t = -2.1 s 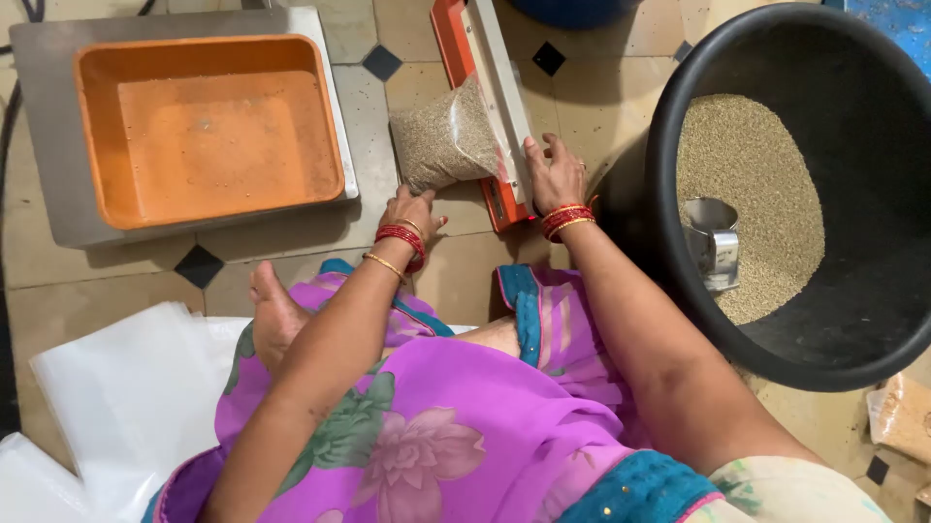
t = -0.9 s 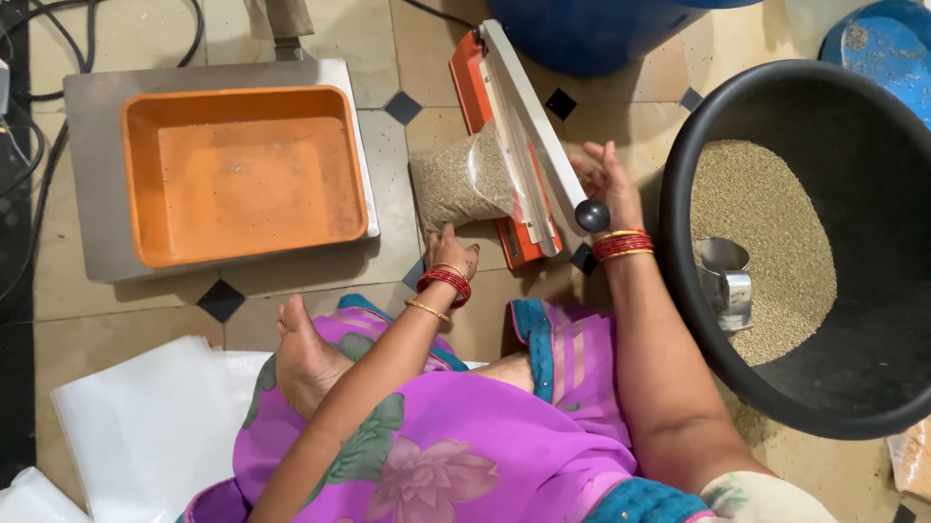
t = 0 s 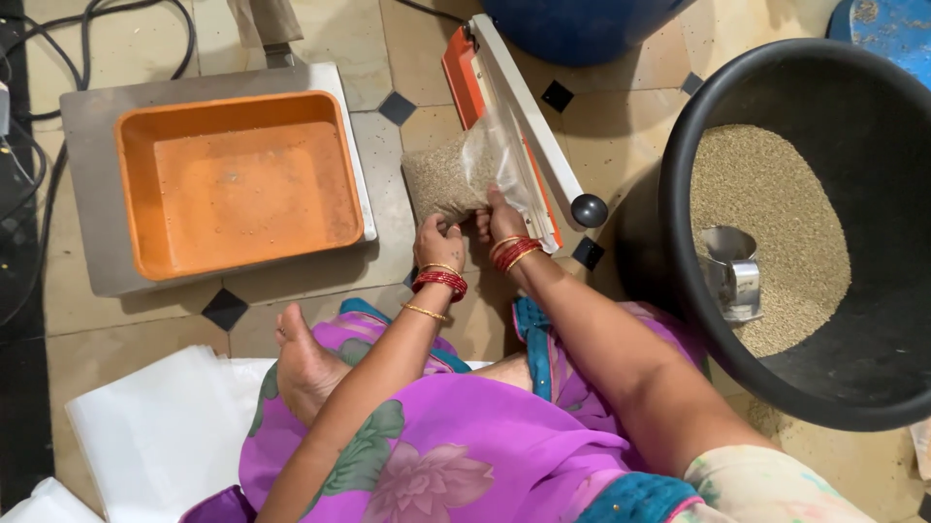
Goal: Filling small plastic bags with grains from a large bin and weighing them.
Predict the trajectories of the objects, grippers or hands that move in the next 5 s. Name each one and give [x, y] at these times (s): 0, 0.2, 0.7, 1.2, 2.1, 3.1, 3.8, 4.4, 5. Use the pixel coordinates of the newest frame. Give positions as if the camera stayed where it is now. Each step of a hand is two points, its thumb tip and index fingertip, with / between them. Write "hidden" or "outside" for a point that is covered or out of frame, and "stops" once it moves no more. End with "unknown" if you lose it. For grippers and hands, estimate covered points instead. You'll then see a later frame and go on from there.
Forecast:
steel measuring mug: [727, 272] [727, 272] [727, 272] [727, 272] [727, 272] [727, 272] [727, 272] [727, 272] [696, 235]
small clear plastic grain bag: [458, 174] [466, 169] [541, 314] hidden hidden hidden hidden hidden hidden
small clear plastic grain bag: hidden hidden hidden hidden hidden [218, 276] [481, 337] [519, 325] [516, 317]
left hand: [456, 226]/[443, 218] [436, 211]/[419, 215] [505, 302]/[516, 277] outside [189, 500]/[130, 512] [390, 352]/[386, 337] [522, 328]/[513, 289] [485, 346]/[462, 330] [519, 363]/[531, 326]
right hand: [499, 182]/[481, 213] [479, 191]/[475, 221] [566, 213]/[559, 232] [554, 200]/[538, 226] [516, 216]/[516, 234] [478, 284]/[459, 286] [513, 239]/[509, 236] [556, 302]/[559, 286] [689, 231]/[691, 239]

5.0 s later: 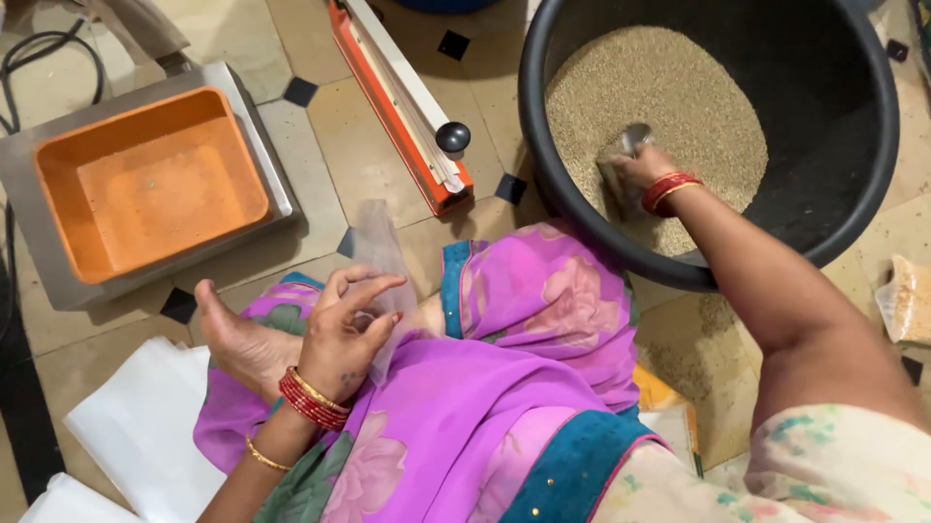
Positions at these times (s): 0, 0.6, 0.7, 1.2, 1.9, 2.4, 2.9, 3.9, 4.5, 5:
steel measuring mug: [626, 160] [618, 166] [603, 190] [677, 99] [464, 239] [498, 184] [633, 172] [237, 125] [247, 137] [712, 145]
small clear plastic grain bag: [381, 276] [339, 245] [340, 234] [362, 244] [373, 235] [384, 258] [207, 130] [237, 171] [219, 179] [208, 185]
left hand: [395, 317]/[399, 281] [386, 312]/[375, 261] [373, 304]/[379, 258] [366, 307]/[379, 250] [413, 285]/[401, 215] [368, 270]/[337, 193] [160, 124]/[67, 0] [282, 188]/[157, 132] [246, 197]/[149, 145] [317, 345]/[318, 326]
right hand: [615, 157]/[626, 165] [617, 158]/[615, 150] [597, 165]/[603, 155] [768, 84]/[775, 102] [418, 280]/[420, 248] [551, 139]/[543, 129] [627, 163]/[632, 149] [283, 91]/[308, 76] [300, 70]/[318, 73] [726, 104]/[730, 106]

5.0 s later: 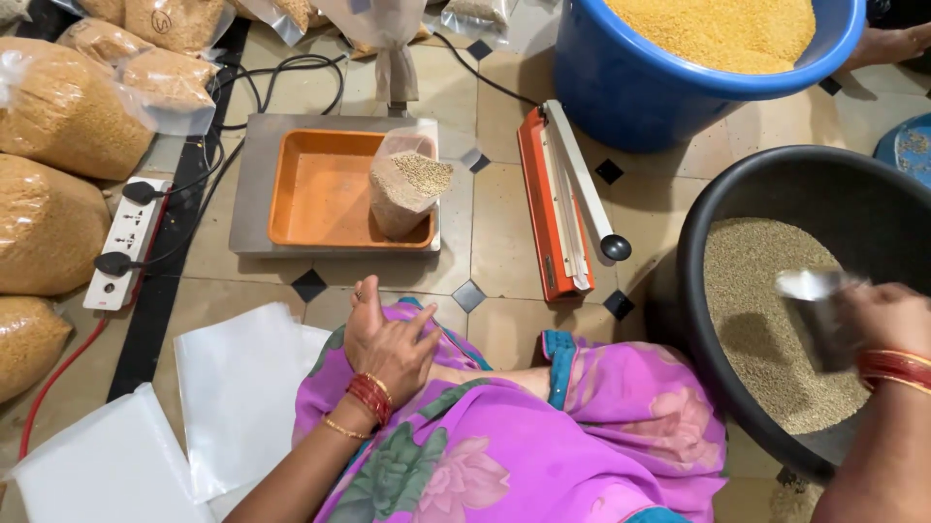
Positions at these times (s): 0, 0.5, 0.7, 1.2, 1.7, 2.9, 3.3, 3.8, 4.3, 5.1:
orange and white heat sealer: [561, 199] [561, 199] [561, 199] [561, 199] [561, 199] [561, 199] [561, 199] [561, 199] [561, 199] [586, 171]
steel measuring mug: [822, 317] [815, 344] stops
small clear plastic grain bag: [409, 182] [409, 182] [417, 171] [415, 169] [566, 265] [514, 276] [513, 287] [527, 253] [546, 240] [547, 234]
left hand: [428, 344]/[436, 328] [438, 314]/[447, 286] [441, 221]/[443, 169] [426, 144]/[409, 156] [594, 232]/[558, 238] [467, 253]/[465, 257] [459, 260]/[455, 266] [544, 308]/[547, 291] [528, 319]/[523, 289] [529, 310]/[523, 283]
right hand: [843, 287]/[843, 291] [669, 216]/[677, 212] [496, 314]/[501, 301] [506, 312]/[507, 306] [585, 246]/[560, 233] [559, 264]/[559, 272] [540, 271]/[555, 269] [547, 258]/[561, 255] [590, 244]/[579, 249] [618, 248]/[631, 238]

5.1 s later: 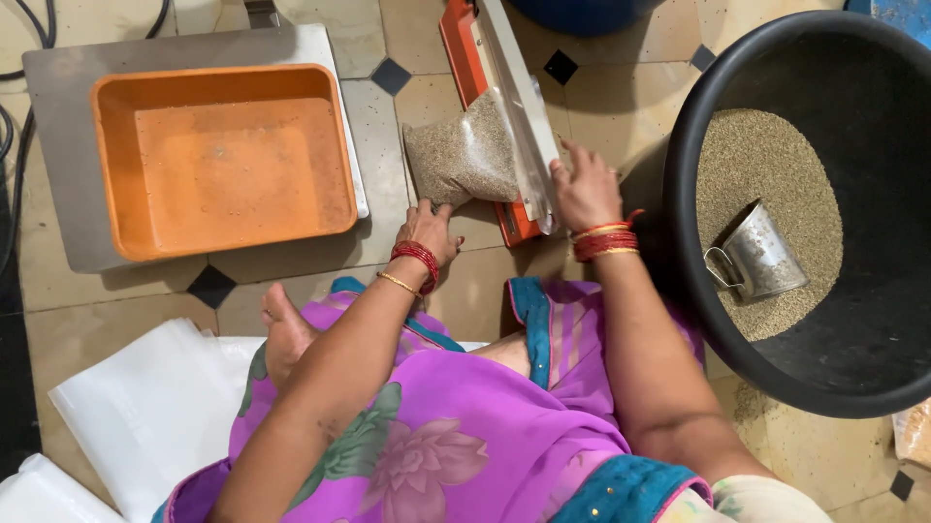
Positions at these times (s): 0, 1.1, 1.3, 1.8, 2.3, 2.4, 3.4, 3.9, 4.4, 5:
orange and white heat sealer: [503, 113] [497, 99] [500, 92] [507, 88] [519, 78] stops
small clear plastic grain bag: [465, 157] [462, 143] [462, 143] [462, 143] [469, 147] [466, 144] [498, 291] [545, 354] hidden hidden
left hand: [457, 242]/[447, 211] [453, 250]/[444, 220] [452, 247]/[444, 218] [448, 258]/[444, 227] [449, 258]/[441, 230] [445, 251]/[437, 223] [458, 274]/[463, 222] [473, 304]/[492, 297] [202, 369]/[176, 348] [215, 405]/[186, 397]
right hand: [553, 161]/[567, 143] [543, 136]/[548, 138] [543, 128]/[547, 133] [556, 107]/[554, 105] [493, 164]/[507, 136] [471, 183]/[477, 161] [545, 190]/[532, 206] [534, 281]/[484, 287] outside [469, 209]/[444, 194]

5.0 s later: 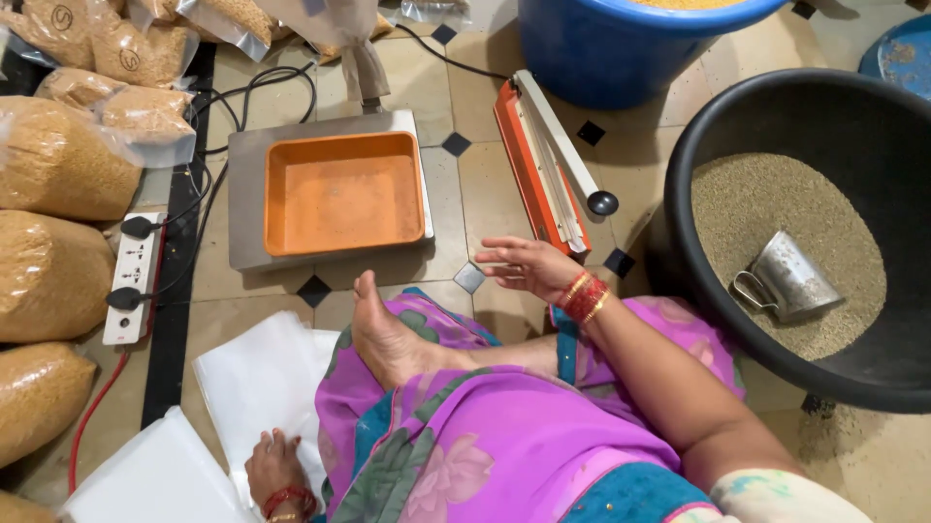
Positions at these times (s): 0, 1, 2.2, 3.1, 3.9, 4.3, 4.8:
steel measuring mug: [793, 279] [793, 279] [793, 279] [762, 257] [801, 248] [711, 240] [754, 211]
small clear plastic grain bag: hidden [502, 296] [505, 265] [486, 267] [453, 288] [435, 304] [496, 285]
left hand: [298, 439]/[277, 429] [518, 353]/[520, 339] [491, 284]/[475, 285] [471, 322]/[483, 310] [421, 338]/[422, 331] [320, 269]/[361, 277] [448, 317]/[482, 267]
right hand: [501, 245]/[484, 239] [513, 256]/[510, 220] [542, 203]/[539, 184] [690, 272]/[702, 275] [723, 244]/[744, 251] [679, 244]/[680, 246] [807, 202]/[812, 212]

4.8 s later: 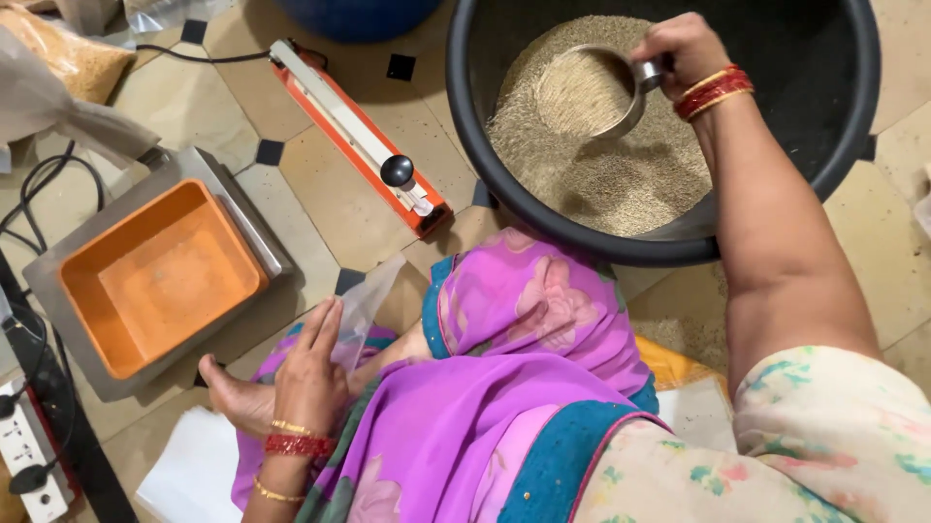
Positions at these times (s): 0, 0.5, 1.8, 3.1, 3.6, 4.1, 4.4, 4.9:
steel measuring mug: [589, 93] [560, 175] [669, 36] [237, 239] [99, 237] [638, 99] [648, 183] [582, 65]
small clear plastic grain bag: [364, 308] [386, 265] [250, 276] [200, 280] [202, 278] [195, 281] stops
left hand: [331, 365]/[337, 302] [365, 306]/[372, 273] [201, 263]/[146, 195] [236, 290]/[144, 267] [231, 288]/[152, 263] [315, 402]/[307, 372] [332, 394]/[325, 378] [328, 393]/[323, 380]
right hand: [646, 50]/[655, 59] [661, 139]/[660, 142] [716, 60]/[721, 55] [265, 199]/[271, 178] [179, 264]/[173, 245] [652, 65]/[670, 69] [621, 166]/[627, 166] [646, 27]/[652, 31]

